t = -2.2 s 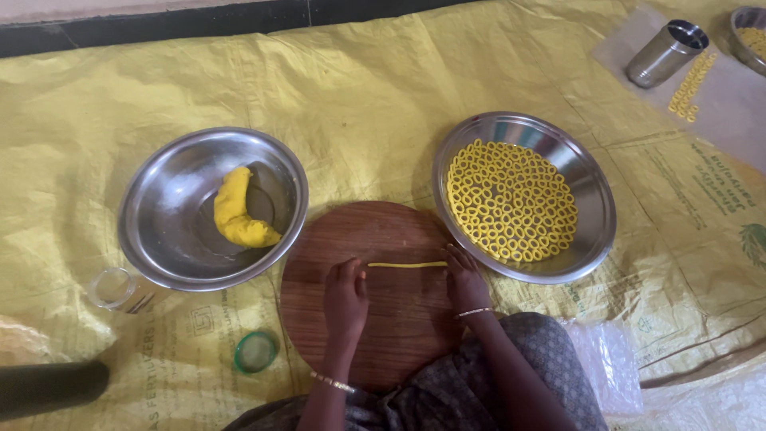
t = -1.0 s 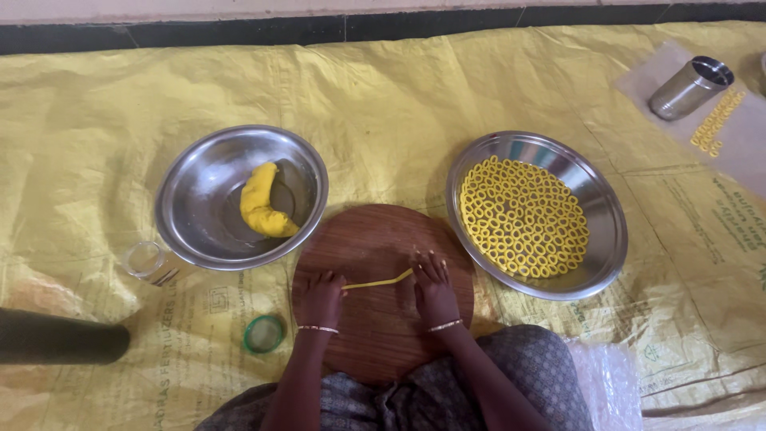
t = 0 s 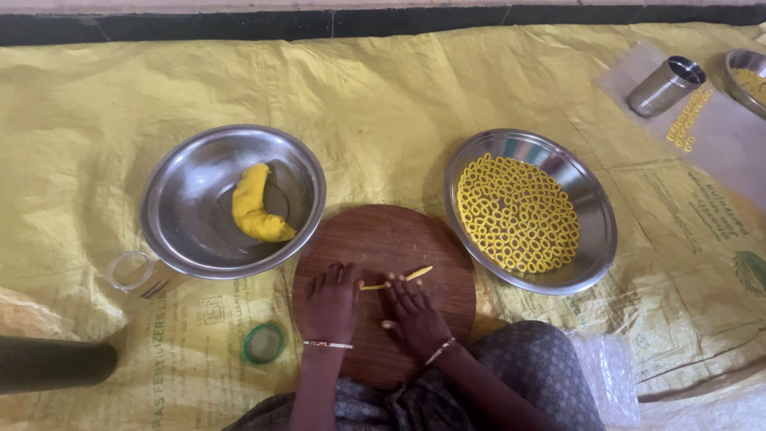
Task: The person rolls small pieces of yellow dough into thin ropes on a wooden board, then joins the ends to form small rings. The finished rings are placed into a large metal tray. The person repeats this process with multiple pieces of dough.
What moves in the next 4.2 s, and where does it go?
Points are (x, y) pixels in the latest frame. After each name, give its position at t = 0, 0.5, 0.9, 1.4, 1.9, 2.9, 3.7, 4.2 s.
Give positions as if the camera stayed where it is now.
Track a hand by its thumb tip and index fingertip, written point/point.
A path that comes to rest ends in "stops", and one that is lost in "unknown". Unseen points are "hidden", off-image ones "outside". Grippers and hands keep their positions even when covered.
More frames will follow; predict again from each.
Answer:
thin yellow dough rope: (388, 285) (387, 285) (387, 276) (392, 285) (394, 285) (394, 271) (396, 273) (392, 267)
left hand: (360, 284)/(350, 266) (361, 285)/(350, 268) (370, 289)/(356, 273) (371, 289)/(356, 273) (370, 291)/(356, 276) stops
right hand: (384, 320)/(391, 279) (381, 323)/(389, 281) (378, 302)/(388, 262) (390, 321)/(400, 279) (397, 321)/(408, 279) (407, 283)/(415, 249) (423, 305)/(430, 271) (403, 293)/(414, 255)

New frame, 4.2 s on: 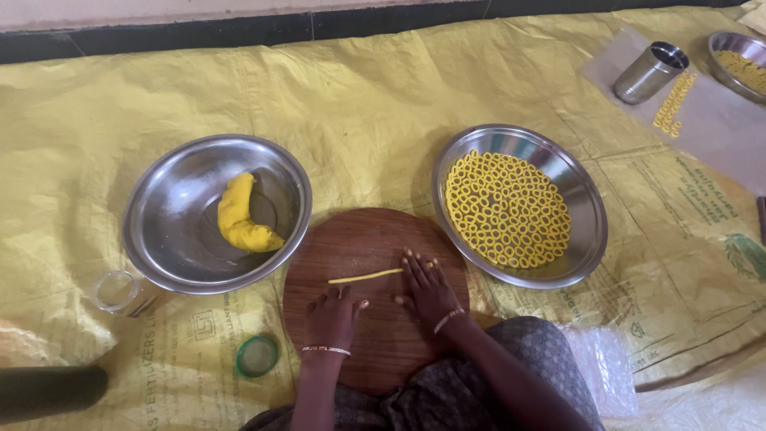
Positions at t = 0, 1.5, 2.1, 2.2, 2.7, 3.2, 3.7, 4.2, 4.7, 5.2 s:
thin yellow dough rope: (384, 273) (389, 271) (393, 277) (394, 281) (395, 279) (391, 279) (390, 279) (372, 287) stops
left hand: (365, 302)/(347, 290) (364, 301)/(344, 291) (363, 303)/(345, 295) (363, 304)/(346, 293) (361, 304)/(344, 294) (341, 300)/(336, 281) (331, 297)/(332, 288) (312, 306)/(307, 294) (367, 301)/(357, 281) (364, 300)/(353, 281)
right hand: (397, 299)/(407, 259) (409, 292)/(425, 253) (415, 304)/(433, 265) (418, 313)/(435, 274) (421, 306)/(438, 268) (445, 274)/(440, 255) (443, 271)/(444, 260) (428, 279)/(423, 263) (392, 298)/(398, 262) (398, 299)/(408, 263)

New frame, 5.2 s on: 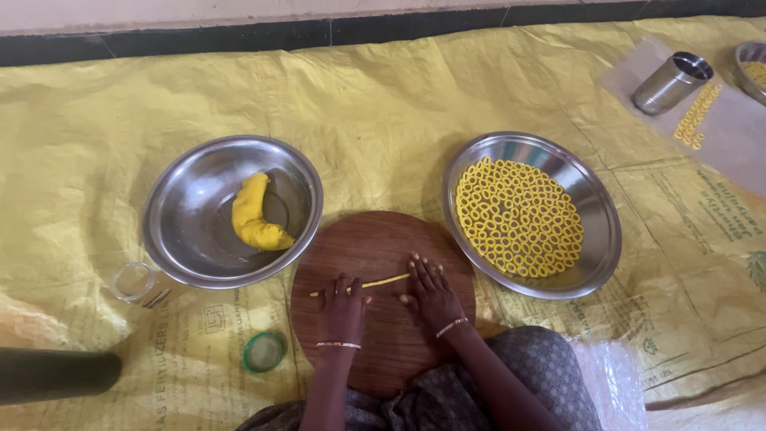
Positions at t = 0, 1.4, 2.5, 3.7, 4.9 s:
thin yellow dough rope: (376, 283) (382, 284) (387, 284) (392, 282) (395, 280)
right hand: (402, 299)/(413, 264) (411, 306)/(429, 267) (421, 295)/(442, 259) (428, 301)/(446, 268) (435, 293)/(459, 264)

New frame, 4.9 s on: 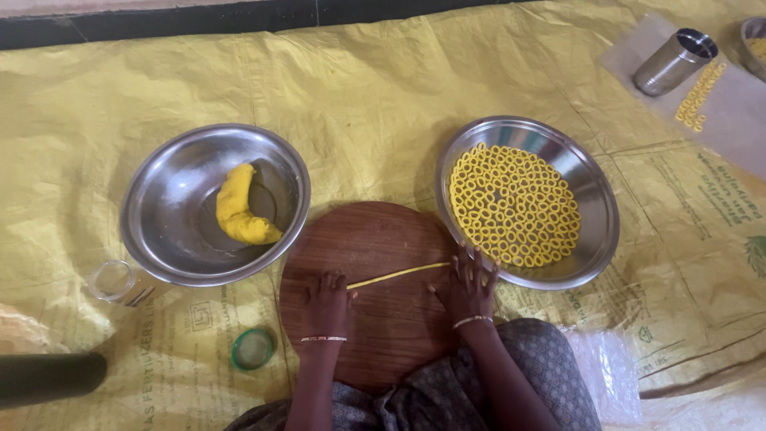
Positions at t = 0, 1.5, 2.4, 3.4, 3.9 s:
thin yellow dough rope: (388, 277) (385, 282) (390, 281) (375, 285) (372, 286)
left hand: (354, 296)/(343, 279) (349, 300)/(343, 300) (351, 289)/(350, 295) (325, 304)/(321, 289) (317, 302)/(314, 288)
right hand: (429, 289)/(454, 259) (379, 318)/(371, 301) (373, 320)/(368, 310) (424, 280)/(421, 262) (421, 275)/(417, 263)

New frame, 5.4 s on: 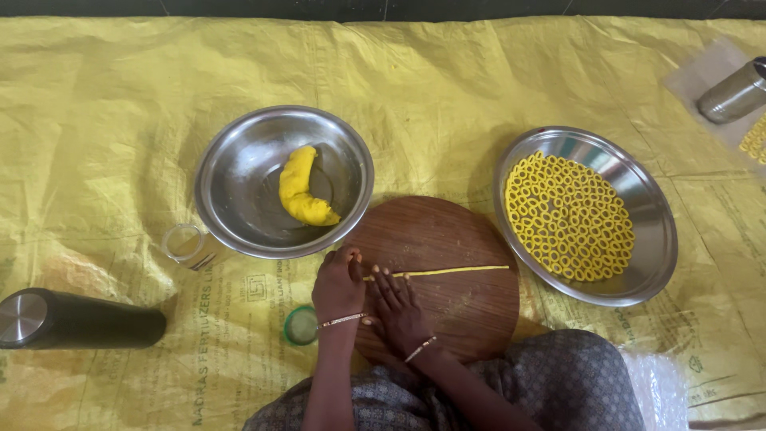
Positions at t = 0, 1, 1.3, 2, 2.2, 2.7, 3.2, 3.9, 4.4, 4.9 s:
left hand: (355, 259)/(356, 253) (354, 257)/(354, 252) (347, 257)/(347, 250) (340, 257)/(339, 250) (340, 256)/(339, 250) (342, 256)/(340, 251) (341, 256)/(340, 252) (340, 256)/(338, 252) (342, 257)/(340, 255) (343, 258)/(341, 256)
right hand: (366, 322)/(374, 278) (355, 310)/(364, 271) (352, 317)/(362, 276) (348, 322)/(359, 281) (347, 315)/(355, 275) (345, 316)/(349, 276) (360, 298)/(356, 266) (386, 282)/(380, 254) (370, 305)/(378, 269) (359, 312)/(371, 272)

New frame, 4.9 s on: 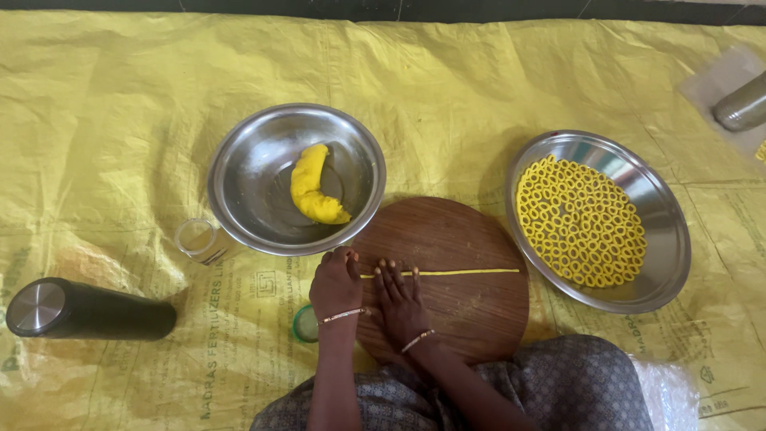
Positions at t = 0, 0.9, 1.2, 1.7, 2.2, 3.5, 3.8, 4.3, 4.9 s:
left hand: (353, 257)/(351, 255) (353, 257)/(352, 256) (354, 257)/(352, 257) (353, 259)/(351, 258) (351, 277)/(353, 272) (395, 278)/(382, 283) (398, 285)/(393, 283) (397, 280)/(392, 281) (397, 279)/(395, 280)
right hand: (366, 312)/(379, 272) (366, 316)/(375, 277) (364, 317)/(368, 279) (348, 315)/(349, 277) (399, 323)/(395, 301) (421, 300)/(417, 294) (423, 300)/(419, 293) (423, 292)/(419, 286) (418, 292)/(415, 284)

